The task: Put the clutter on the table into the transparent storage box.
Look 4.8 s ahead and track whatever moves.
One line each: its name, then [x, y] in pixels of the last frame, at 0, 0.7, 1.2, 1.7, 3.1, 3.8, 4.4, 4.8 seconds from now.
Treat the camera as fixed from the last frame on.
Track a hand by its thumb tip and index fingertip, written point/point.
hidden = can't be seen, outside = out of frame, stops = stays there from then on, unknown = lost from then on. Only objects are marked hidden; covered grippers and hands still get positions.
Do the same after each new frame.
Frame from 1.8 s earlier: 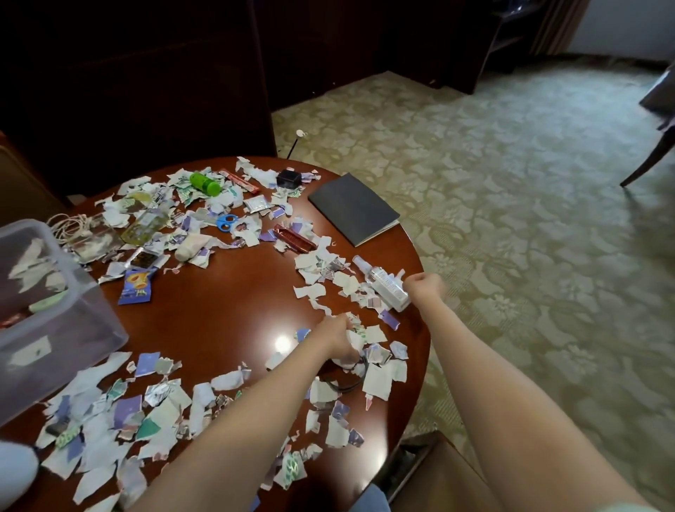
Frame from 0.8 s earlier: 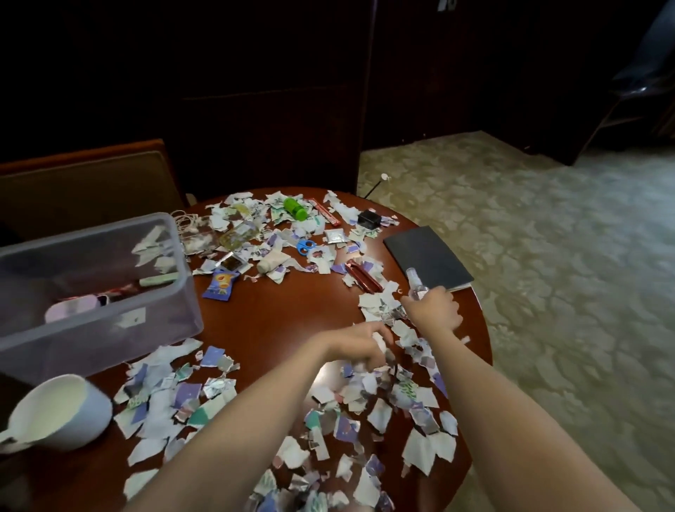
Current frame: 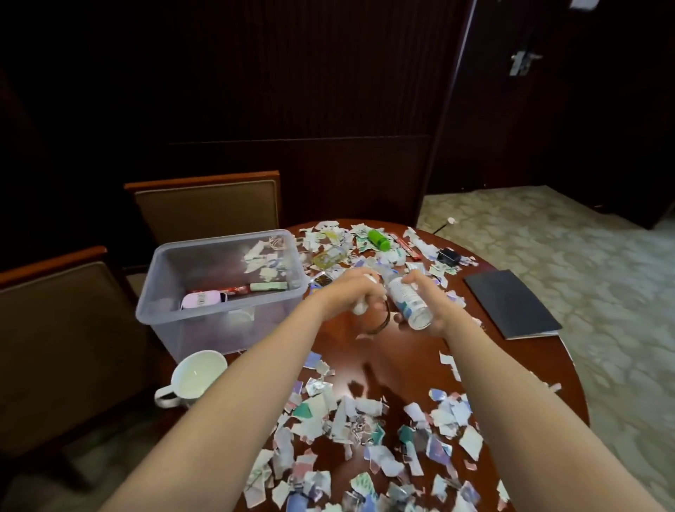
white earbud case: [365, 296] [301, 277] [221, 261] [208, 268] [204, 292] [198, 292] stops
clear spray bottle with white label: [407, 301] [363, 288] [281, 274] [252, 283] [230, 316] stops
left hand: [376, 304]/[378, 291] [315, 266]/[301, 264] [221, 245]/[210, 247] [211, 274]/[202, 260] [193, 288]/[207, 274] [196, 263]/[220, 258] [243, 250]/[264, 247] [290, 267]/[309, 267]
right hand: [403, 283]/[391, 296] [352, 272]/[344, 282] [269, 257]/[264, 263] [233, 269]/[240, 276] [229, 308]/[237, 309] [247, 284]/[254, 287] [303, 263]/[304, 269] [352, 287]/[353, 289]

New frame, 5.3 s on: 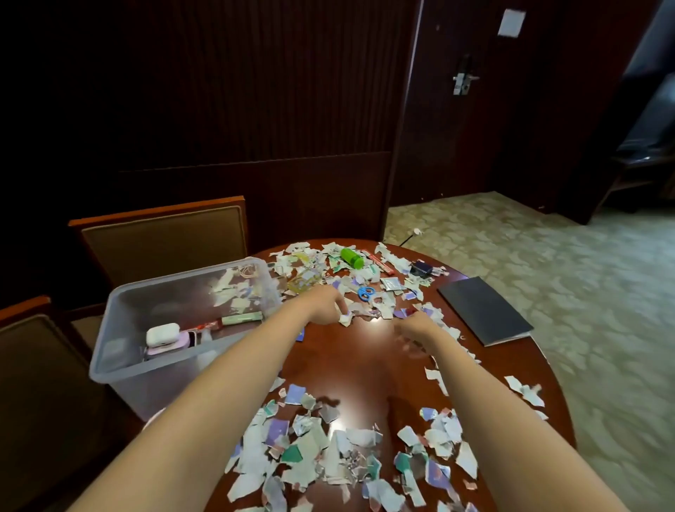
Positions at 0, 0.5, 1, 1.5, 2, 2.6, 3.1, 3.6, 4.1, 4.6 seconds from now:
dark red stapler: [424, 322] [424, 322] [420, 320] [414, 322] [406, 296] [345, 272] [270, 272] [229, 307] [222, 322] [221, 329]
cream-colored tube: [340, 303] [343, 301] [346, 300] [346, 304] [346, 278] [281, 264] [218, 281] [200, 313] [197, 312] [201, 316]
left hand: [332, 309]/[346, 312] [352, 308]/[359, 305] [349, 307]/[341, 299] [343, 308]/[337, 297] [345, 282]/[337, 271] [277, 269]/[272, 260] [212, 288]/[208, 279] [187, 312]/[183, 303] [184, 310]/[182, 304] [189, 316]/[188, 309]
right hand: [398, 332]/[398, 332] [435, 333]/[436, 334] [428, 323]/[431, 317] [407, 323]/[418, 322] [402, 299]/[415, 297] [336, 276]/[348, 281] [263, 279]/[272, 275] [227, 312]/[235, 306] [222, 323]/[225, 317] [225, 325]/[225, 311]

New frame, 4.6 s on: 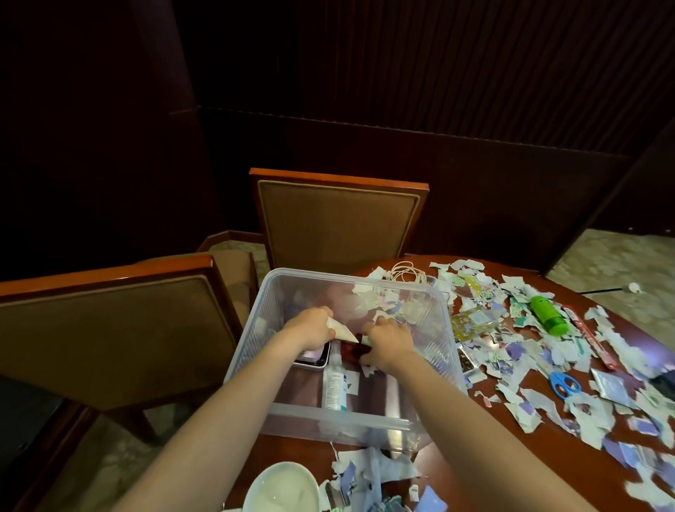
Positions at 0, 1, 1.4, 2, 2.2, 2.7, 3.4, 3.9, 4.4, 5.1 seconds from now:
dark red stapler: [356, 349] [362, 357] [374, 360] stops
cream-colored tube: [342, 330] [351, 334] [385, 343] [396, 349] [402, 351] [397, 349] [390, 347] stops
spray bottle of yellow liquid: [475, 322] [475, 322] [475, 322] [475, 322] [475, 322] [475, 322] [475, 322] [484, 322] [494, 322] [510, 349]
left hand: [331, 328]/[330, 313] [339, 331]/[340, 312] [376, 342]/[382, 323] [384, 345]/[387, 328] [395, 337]/[401, 331] [486, 315]/[501, 319] [501, 369]/[492, 342] [497, 335]/[486, 305] [491, 335]/[470, 310] [477, 316]/[477, 320]
right hand: [364, 352]/[368, 331] [386, 362]/[390, 362] [440, 308]/[429, 305] [491, 406]/[501, 413] [497, 414]/[505, 423] [525, 406]/[528, 415] [564, 406]/[565, 414] [550, 375]/[543, 383] [557, 365]/[546, 374] [521, 331]/[519, 337]

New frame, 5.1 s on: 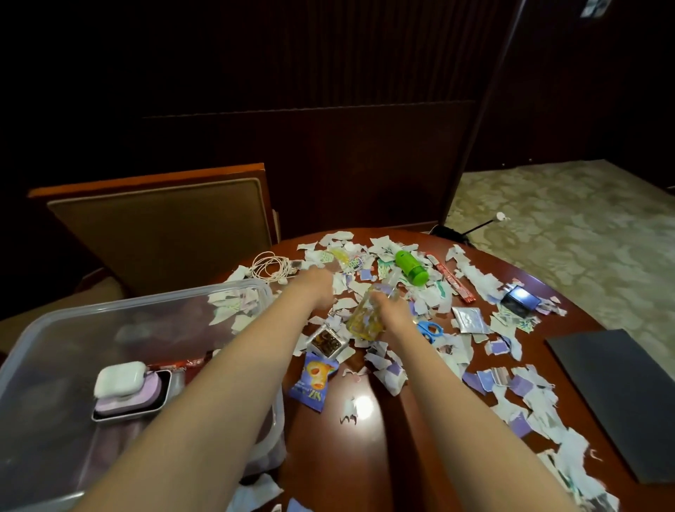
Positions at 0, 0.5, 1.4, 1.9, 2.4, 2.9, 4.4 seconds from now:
spray bottle of yellow liquid: [368, 316] [373, 324] [260, 317] [208, 407] [193, 412] [189, 421] [203, 414]
small clear plastic holder: hidden hidden [213, 290] [95, 440] [111, 450] [117, 449] [107, 442]
left hand: [326, 293]/[331, 296] [310, 294]/[315, 302] [215, 260]/[215, 256] [102, 414]/[96, 407] [78, 450]/[101, 447] [77, 445]/[105, 421] [78, 400]/[99, 395]
right hand: [371, 295]/[378, 300] [372, 304]/[369, 310] [245, 289]/[247, 300] [183, 397]/[207, 376] [188, 426]/[205, 400] [212, 430]/[203, 428] [208, 359]/[209, 366]

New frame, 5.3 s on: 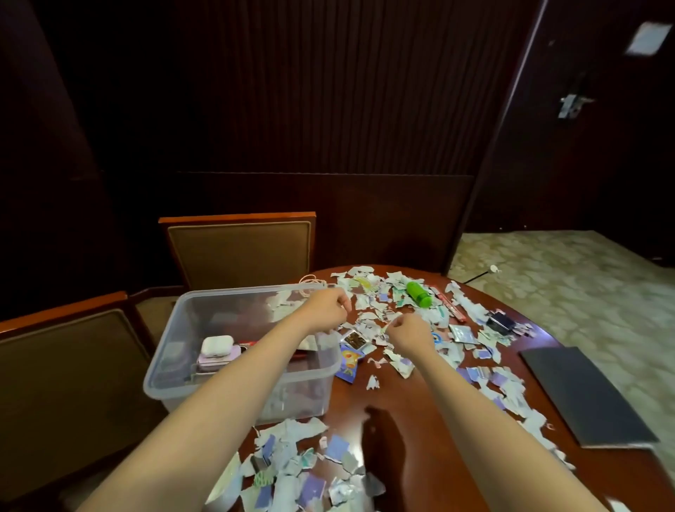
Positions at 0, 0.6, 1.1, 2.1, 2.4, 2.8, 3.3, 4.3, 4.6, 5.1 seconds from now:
silver tea packet: [354, 340] hidden hidden hidden [379, 326] [328, 305] [233, 351] hidden hidden hidden
blue-handled scissors: [430, 339] [430, 339] [427, 334] [422, 335] [421, 308] [360, 303] [286, 351] hidden hidden hidden
left hand: [336, 309]/[350, 312] [371, 327]/[370, 317] [375, 337]/[364, 313] [372, 330]/[370, 330] [378, 307]/[378, 311] [327, 285]/[327, 286] [238, 331]/[239, 333] [204, 386]/[212, 388] [203, 385]/[211, 385] [206, 377]/[226, 378]
right hand: [395, 330]/[392, 339] [449, 340]/[446, 346] [429, 335]/[433, 330] [433, 336]/[436, 332] [429, 309]/[430, 318] [366, 291]/[370, 305] [288, 333]/[292, 337] [275, 378]/[286, 363] [276, 377]/[286, 358] [268, 378]/[272, 365]

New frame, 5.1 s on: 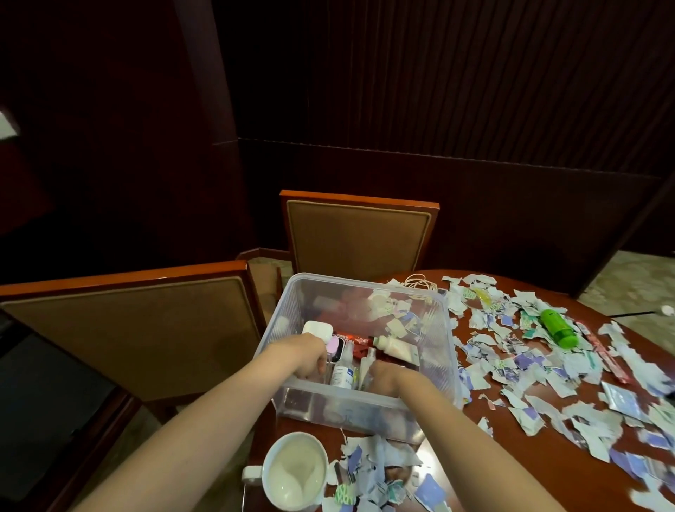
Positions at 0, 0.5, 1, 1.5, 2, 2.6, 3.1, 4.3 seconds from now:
blue snack packet: [452, 412] [452, 412] [452, 412] [452, 412] [451, 407] [482, 370] [532, 348] [504, 302]
coiled white cable: [420, 283] [420, 283] [420, 283] [420, 283] [420, 283] [420, 283] [418, 286] [434, 256]
left hand: [303, 366]/[321, 370] [348, 342]/[363, 350] [403, 319]/[418, 330] [482, 324]/[489, 330] [472, 324]/[483, 317] [473, 323]/[458, 309] [455, 315]/[433, 286] [432, 256]/[427, 240]
right hand: [364, 386]/[369, 370] [397, 349]/[394, 345] [496, 344]/[485, 354] [573, 386]/[564, 391] [463, 406]/[456, 392] [468, 367]/[490, 375] [522, 344]/[537, 354] [495, 296]/[508, 299]

